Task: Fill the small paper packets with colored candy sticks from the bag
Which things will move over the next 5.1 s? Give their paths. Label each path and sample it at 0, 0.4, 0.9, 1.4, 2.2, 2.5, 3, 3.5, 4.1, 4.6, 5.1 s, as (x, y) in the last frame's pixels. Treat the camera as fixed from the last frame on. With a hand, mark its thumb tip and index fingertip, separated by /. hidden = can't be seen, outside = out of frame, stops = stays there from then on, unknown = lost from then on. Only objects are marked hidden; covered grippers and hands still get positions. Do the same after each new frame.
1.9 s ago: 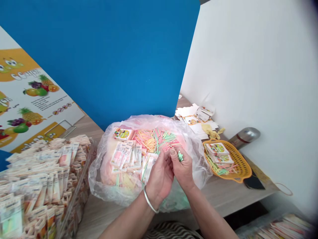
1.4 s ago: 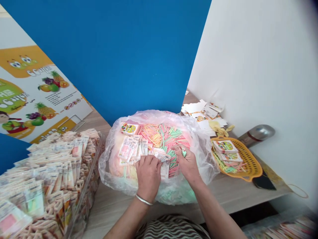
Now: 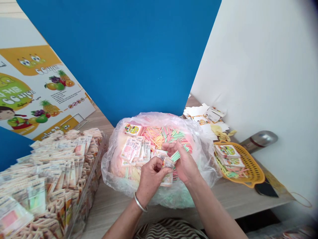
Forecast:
bunch of green candy sticks: (175, 157) (169, 163) hidden hidden hidden hidden hidden hidden hidden hidden hidden
small printed candy packet: (166, 169) (165, 167) (136, 147) (135, 146) (131, 148) stops
bunch of green and pink candy sticks: hidden hidden hidden hidden (177, 149) (182, 151) (177, 154) (183, 155) (184, 160) (193, 153) (188, 157)
left hand: (171, 168)/(163, 170) (163, 161)/(166, 168) (131, 139)/(133, 139) (134, 140)/(133, 136) (166, 149)/(168, 145) (170, 147)/(178, 146) (172, 149)/(172, 153) (163, 151)/(171, 148) (163, 168)/(161, 159) (161, 163)/(159, 167) (160, 160)/(159, 168)
right hand: (177, 139)/(164, 148) (178, 146)/(165, 144) (188, 159)/(188, 156) (186, 155)/(182, 149) (175, 150)/(175, 156) (173, 145)/(176, 155) (169, 152)/(174, 163) (176, 148)/(167, 151) (173, 153)/(169, 154) (185, 148)/(182, 150) (183, 150)/(183, 149)

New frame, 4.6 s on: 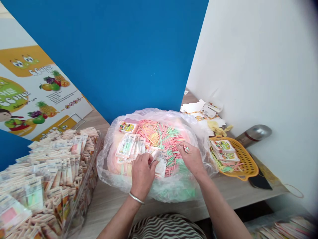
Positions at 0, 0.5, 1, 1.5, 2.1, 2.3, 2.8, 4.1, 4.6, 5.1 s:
bunch of green and pink candy sticks: (186, 149) (181, 153) (174, 157) (168, 152) (166, 157) (162, 161) hidden hidden hidden hidden
small printed candy packet: (159, 161) (157, 163) (158, 164) (159, 164) (158, 164) (158, 165) (156, 163) (128, 143) (125, 146) (125, 146)
left hand: (155, 160)/(153, 164) (153, 157)/(152, 164) (161, 159)/(159, 162) (162, 165)/(156, 170) (162, 166)/(155, 169) (162, 166)/(160, 167) (151, 156)/(157, 162) (127, 138)/(125, 131) (158, 145)/(170, 147) (166, 152)/(170, 152)
right hand: (178, 144)/(176, 147) (177, 147)/(177, 146) (160, 155)/(165, 163) (173, 134)/(161, 137) (169, 139)/(157, 145) (161, 142)/(152, 150) (156, 159)/(157, 145) (182, 143)/(180, 142) (165, 145)/(166, 150) (165, 148)/(158, 149)

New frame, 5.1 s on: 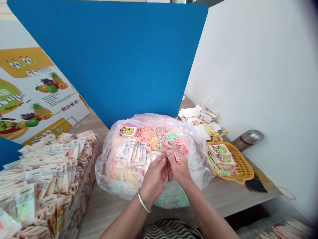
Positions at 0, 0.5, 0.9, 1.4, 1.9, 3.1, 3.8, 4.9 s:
bunch of pink candy sticks: (176, 158) (183, 155) (180, 156) (183, 152) (178, 157) (165, 163) hidden hidden
small printed candy packet: (153, 159) (153, 159) (153, 159) (159, 163) (162, 167) (162, 172) (159, 169) (130, 147)
left hand: (168, 156)/(171, 156) (171, 159)/(172, 162) (173, 158)/(173, 164) (158, 169)/(158, 169) (161, 165)/(152, 151) (167, 170)/(160, 169) (156, 162)/(159, 165) (129, 138)/(130, 135)
right hand: (167, 152)/(160, 153) (180, 145)/(171, 143) (173, 149)/(165, 149) (173, 149)/(172, 149) (167, 157)/(170, 164) (167, 149)/(156, 152) (164, 163)/(163, 168) (183, 152)/(179, 144)

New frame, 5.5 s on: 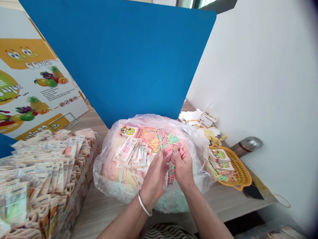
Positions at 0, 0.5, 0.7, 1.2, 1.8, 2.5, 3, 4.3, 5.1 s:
bunch of pink candy sticks: (179, 153) (184, 161) (185, 159) (191, 156) (180, 162) (180, 165) (180, 164) (171, 158) (178, 156)
small printed candy packet: (152, 162) (152, 162) (160, 167) (159, 161) (163, 168) (163, 171) (165, 167) stops
left hand: (162, 152)/(167, 151) (160, 154)/(171, 156) (168, 170)/(165, 163) (158, 165)/(157, 162) (163, 166)/(155, 155) (163, 167)/(159, 164) (161, 165)/(158, 162) (165, 166)/(158, 176) (162, 164)/(162, 170)
right hand: (174, 149)/(174, 154) (177, 152)/(172, 166) (190, 148)/(182, 154) (192, 146)/(184, 148) (171, 160)/(170, 165) (171, 163)/(169, 164) (171, 163)/(173, 169) (179, 143)/(163, 147) (187, 140)/(173, 142)

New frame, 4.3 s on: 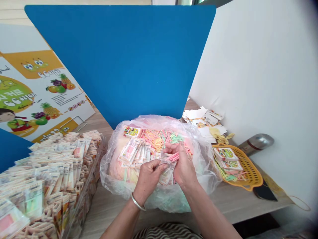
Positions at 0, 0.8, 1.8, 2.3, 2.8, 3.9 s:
bunch of pink candy sticks: (173, 157) (180, 155) (176, 158) (167, 160) hidden hidden
small printed candy packet: (166, 167) (166, 168) (166, 170) (164, 170) (145, 157) (132, 149)
left hand: (167, 165)/(161, 175) (164, 163)/(165, 169) (165, 166)/(165, 168) (163, 161)/(169, 162) (145, 157)/(145, 164) (135, 146)/(136, 141)
right hand: (181, 141)/(166, 146) (189, 139)/(175, 141) (184, 141)/(171, 145) (165, 153)/(161, 147) (180, 151)/(177, 151) (185, 143)/(182, 145)

